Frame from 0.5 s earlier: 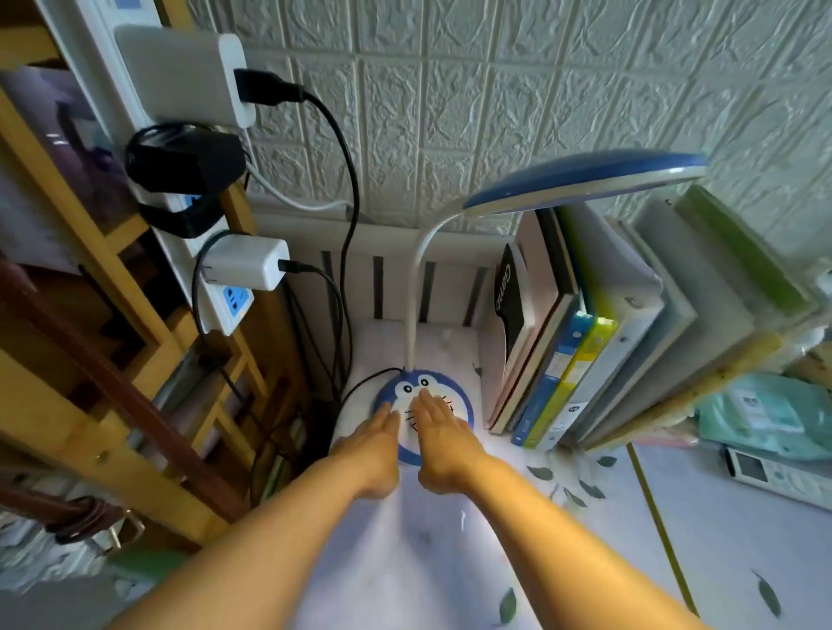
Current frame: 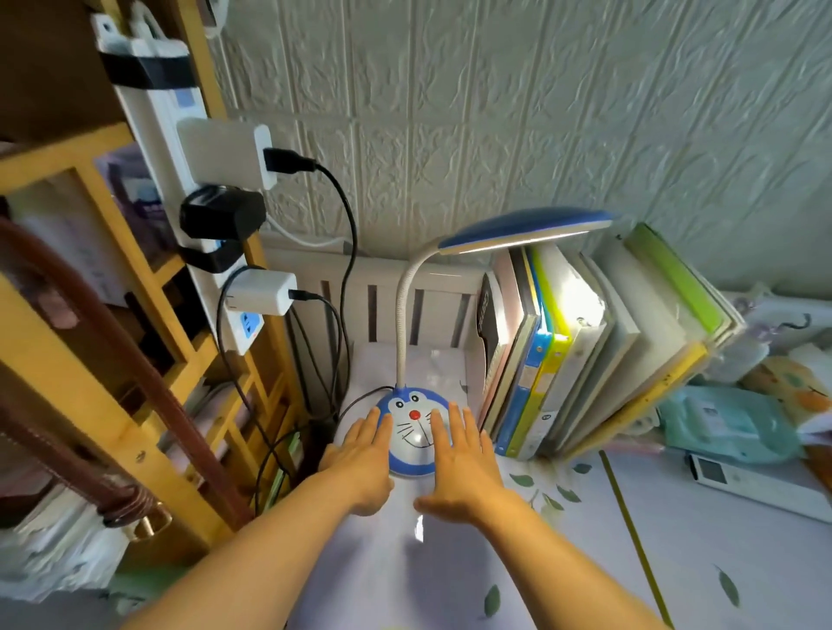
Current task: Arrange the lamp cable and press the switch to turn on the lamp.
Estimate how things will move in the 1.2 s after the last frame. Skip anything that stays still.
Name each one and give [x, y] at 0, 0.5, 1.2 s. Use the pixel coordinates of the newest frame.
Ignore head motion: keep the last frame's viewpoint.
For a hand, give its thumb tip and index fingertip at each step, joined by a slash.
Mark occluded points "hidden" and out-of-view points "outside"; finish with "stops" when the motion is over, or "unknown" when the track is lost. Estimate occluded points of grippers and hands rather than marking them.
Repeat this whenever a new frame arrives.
left hand: [389, 476]/[385, 408] [389, 483]/[381, 417] [399, 491]/[391, 419]
right hand: [414, 494]/[437, 402] [408, 496]/[427, 409] [409, 490]/[408, 407]

